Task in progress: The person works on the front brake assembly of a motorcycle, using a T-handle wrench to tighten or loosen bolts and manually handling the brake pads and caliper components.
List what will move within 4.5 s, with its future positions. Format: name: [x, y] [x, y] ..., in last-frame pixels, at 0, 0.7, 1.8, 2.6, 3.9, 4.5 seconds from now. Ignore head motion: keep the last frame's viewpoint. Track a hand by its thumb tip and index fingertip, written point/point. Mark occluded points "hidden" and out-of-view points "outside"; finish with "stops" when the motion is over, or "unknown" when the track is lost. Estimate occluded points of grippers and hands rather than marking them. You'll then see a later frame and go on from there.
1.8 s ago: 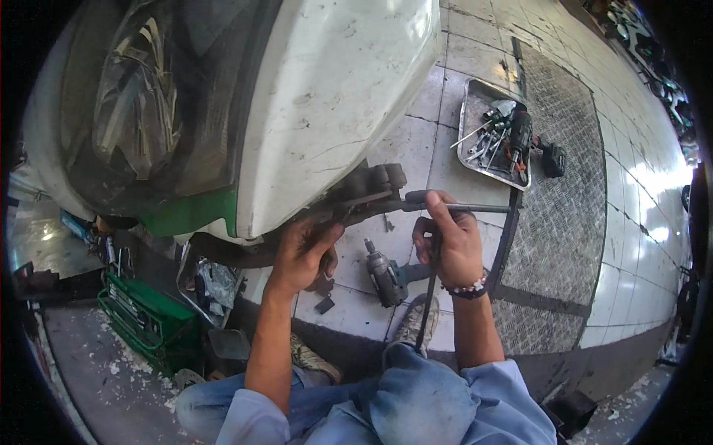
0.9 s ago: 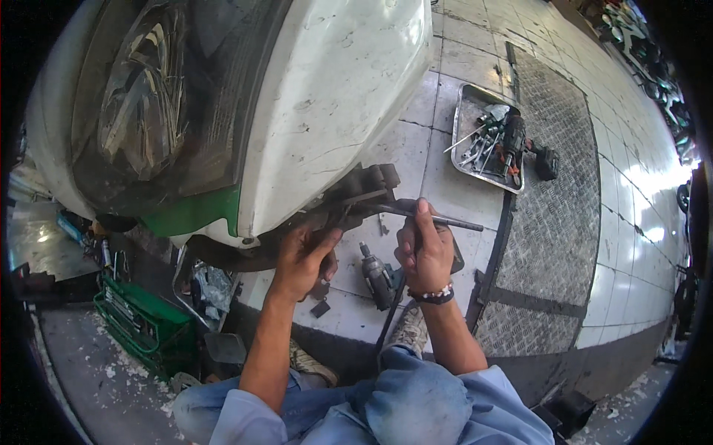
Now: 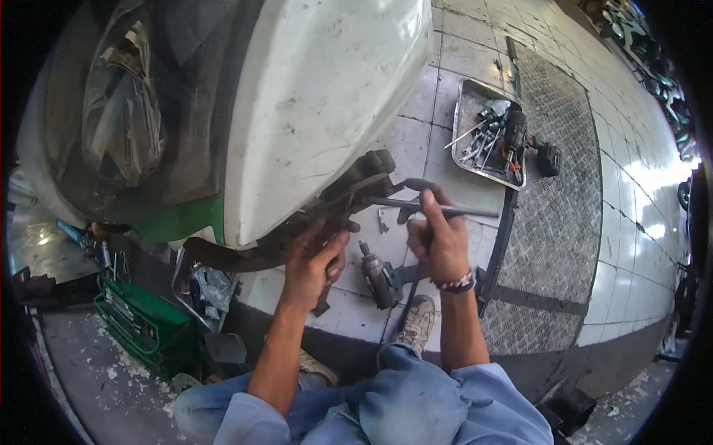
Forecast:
T-handle wrench: [423, 251] [428, 234] [427, 261] [435, 228] [428, 243] [431, 245]
brake caliper with bracket: [359, 187] [356, 192] [357, 185] [359, 190] [359, 201] [359, 197]
left hand: [344, 235]/[350, 220] [333, 235]/[337, 213] [336, 239]/[340, 220] [323, 245]/[332, 235] [330, 244]/[334, 254] [333, 240]/[343, 249]
right hand: [427, 188]/[412, 202] [411, 179]/[408, 193] [429, 203]/[421, 211] [424, 170]/[411, 189] [419, 195]/[409, 198] [426, 191]/[416, 195]

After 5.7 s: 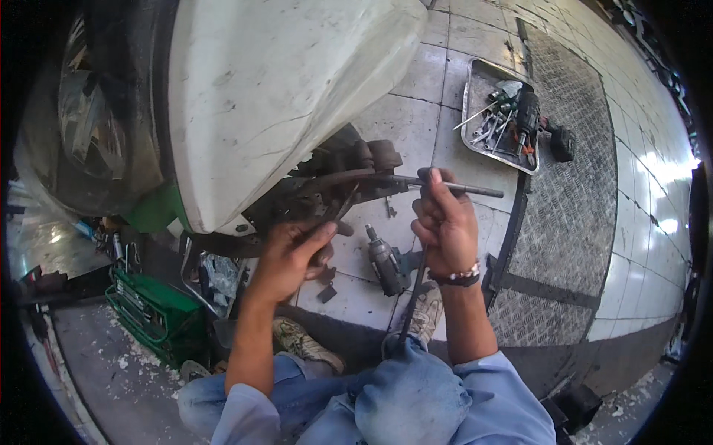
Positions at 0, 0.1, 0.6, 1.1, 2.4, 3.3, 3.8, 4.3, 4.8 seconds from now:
T-handle wrench: [429, 236] [430, 232] [431, 232] [432, 232] [428, 230] [425, 233] [422, 224] [462, 201] [437, 218]
dark-handled screwdriver: [332, 222] [325, 223] [309, 223] [319, 215] [325, 217] [323, 222] [324, 221] [324, 217] [329, 215]
brake caliper with bracket: [356, 176] [354, 171] [354, 171] [354, 168] [359, 173] [356, 174] [352, 161] stops
left hand: [331, 227]/[340, 235] [321, 228]/[329, 235] [307, 220]/[311, 241] [321, 210]/[329, 216] [325, 213]/[327, 191] [320, 215]/[328, 200] [318, 213]/[327, 212] [322, 212]/[329, 218] [327, 209]/[332, 215]
right hand: [436, 172]/[427, 180] [439, 166]/[429, 174] [438, 162]/[429, 172] [438, 159]/[428, 168] [419, 161]/[418, 175] [436, 210]/[423, 171] [425, 218]/[421, 184] [456, 197]/[450, 158] [434, 207]/[429, 172]

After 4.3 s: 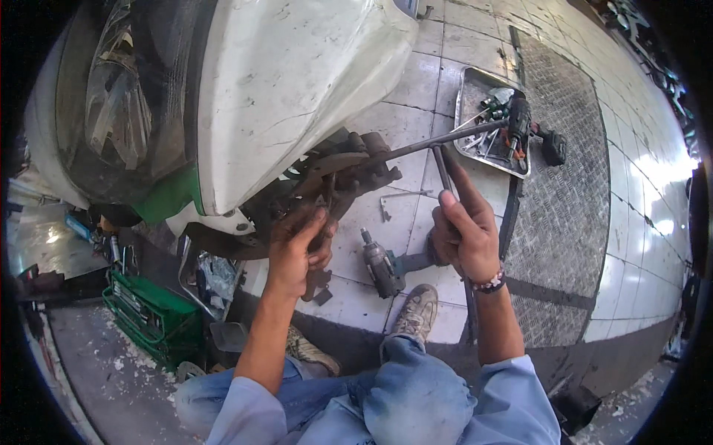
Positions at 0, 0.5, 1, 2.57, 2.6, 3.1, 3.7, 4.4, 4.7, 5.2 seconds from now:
T-handle wrench: [451, 200] [428, 217] [426, 218] [440, 215] [440, 214] [438, 213] [438, 205] [443, 215] [442, 220] [439, 224]
dark-handled screwdriver: [321, 217] [330, 214] [333, 216] [331, 217] [332, 217] [339, 217] [334, 220] [330, 230] [364, 211] [366, 212]
left hand: [319, 212]/[325, 218] [323, 209]/[329, 215] [325, 207]/[328, 209] [319, 209]/[319, 207] [318, 209]/[319, 207] [319, 208]/[321, 204] [313, 210]/[319, 203] [311, 228]/[321, 245] [347, 212]/[356, 230] [354, 203]/[366, 223]
right hand: [446, 196]/[440, 160] [425, 205]/[420, 174] [422, 206]/[420, 174] [443, 197]/[422, 186] [444, 196]/[422, 186] [438, 194]/[422, 190] [440, 151]/[406, 159] [446, 160]/[422, 148] [447, 164]/[422, 153] [447, 167]/[425, 158]

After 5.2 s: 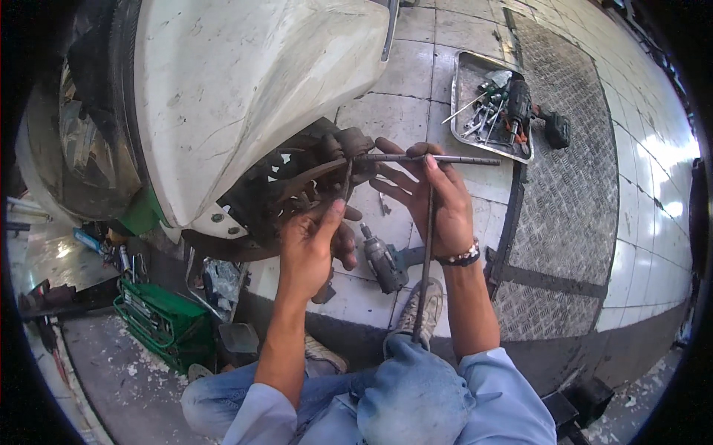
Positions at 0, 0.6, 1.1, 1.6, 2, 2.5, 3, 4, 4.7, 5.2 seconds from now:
T-handle wrench: [430, 217] [413, 221] [412, 227] [385, 243] [456, 197] [473, 227] [387, 327] [363, 303] [412, 258] [455, 298]
dark-handled screwdriver: [339, 211] [342, 222] [353, 267] [377, 313] stops
brake caliper with bracket: [336, 165] [335, 161] [333, 172] [317, 204] [311, 231] [281, 224] [313, 207] [321, 192] [314, 200] [299, 206]
left hand: [340, 201]/[355, 219] [338, 201]/[350, 213] [350, 254]/[351, 266] [311, 226]/[320, 208] [286, 225]/[312, 205] [269, 242]/[308, 184] [304, 216]/[328, 182] [337, 198]/[328, 183] [326, 207]/[323, 187] [307, 207]/[319, 189]
right hand: [436, 156]/[411, 148] [434, 171]/[412, 155] [420, 173]/[398, 167] [383, 194]/[367, 195] [447, 150]/[443, 158] [473, 244]/[469, 241] [436, 300]/[427, 293] [422, 284]/[421, 279] [443, 251]/[446, 251] [432, 281]/[444, 273]

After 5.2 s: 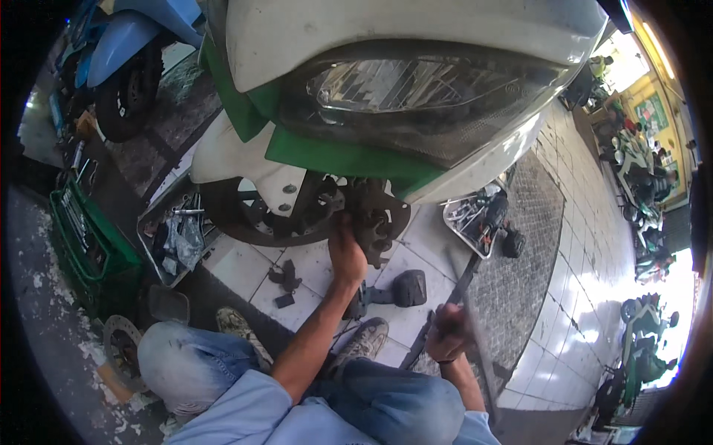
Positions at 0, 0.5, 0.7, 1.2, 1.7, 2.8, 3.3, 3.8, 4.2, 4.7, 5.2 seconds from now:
T-handle wrench: [466, 317] [467, 263] [486, 244] [457, 260] stops
brake caliper with bracket: [375, 220] [366, 224] [362, 227] [348, 227] [343, 219] stops
dark brake pad: hidden hidden hidden hidden [305, 284] [279, 299] [322, 314] [314, 308] [314, 306] [333, 272] [321, 270]
clear plastic wrapper: hidden hidden hidden hidden hidden [279, 300] [332, 314] [321, 310] [316, 311] [330, 258] [338, 259]
left hand: [344, 220]/[352, 210] [338, 218]/[345, 208] [332, 222]/[337, 208] [304, 222]/[310, 208] [267, 256]/[270, 261] [262, 296]/[260, 291] [315, 310]/[307, 294] [314, 312]/[311, 302] [312, 303]/[306, 295] [328, 259]/[324, 269] [315, 252]/[313, 258]
right hand: [431, 310]/[436, 308] [470, 263]/[466, 267] [483, 237]/[488, 236] [291, 286]/[293, 275] [303, 296]/[309, 288] [284, 307]/[283, 286] [336, 320]/[339, 314] [323, 311]/[322, 301] [325, 308]/[327, 305] [344, 276]/[350, 273] [326, 286]/[327, 285]

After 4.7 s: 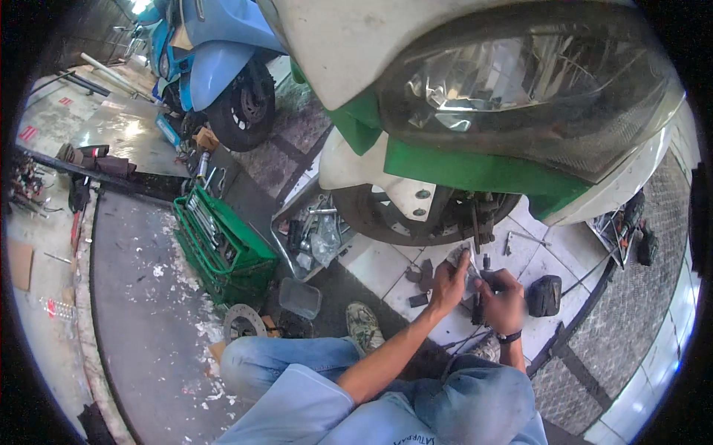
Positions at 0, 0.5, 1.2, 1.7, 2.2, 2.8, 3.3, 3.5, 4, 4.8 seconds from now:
brake caliper with bracket: [481, 220] [481, 220] [481, 220] [481, 220] [481, 220] [481, 220] [481, 220] [481, 220] [480, 234] [517, 248]
dark brake pad: [469, 276] [457, 273] [449, 273] [450, 281] [470, 279] [492, 295] [477, 323] [502, 293] [503, 272] [530, 283]
clear plastic wrapper: [465, 266] [468, 269] [465, 271] [465, 280] [473, 264] [488, 271] [436, 274] [452, 324] stops
left hand: [466, 261]/[461, 270] [453, 253]/[452, 258] [437, 247]/[449, 256] [435, 249]/[448, 255] [469, 274]/[472, 273] [465, 267]/[468, 262] [430, 265]/[426, 266] [451, 288]/[449, 282] [443, 233]/[462, 220] [451, 238]/[489, 214]
right hand: [479, 281]/[486, 278] [459, 292]/[461, 291] [461, 300]/[463, 286] [459, 307]/[462, 300] [476, 282]/[477, 291] [486, 301]/[490, 299] [477, 333]/[482, 331] [500, 297]/[505, 293] [505, 281]/[512, 268] [545, 292]/[529, 287]

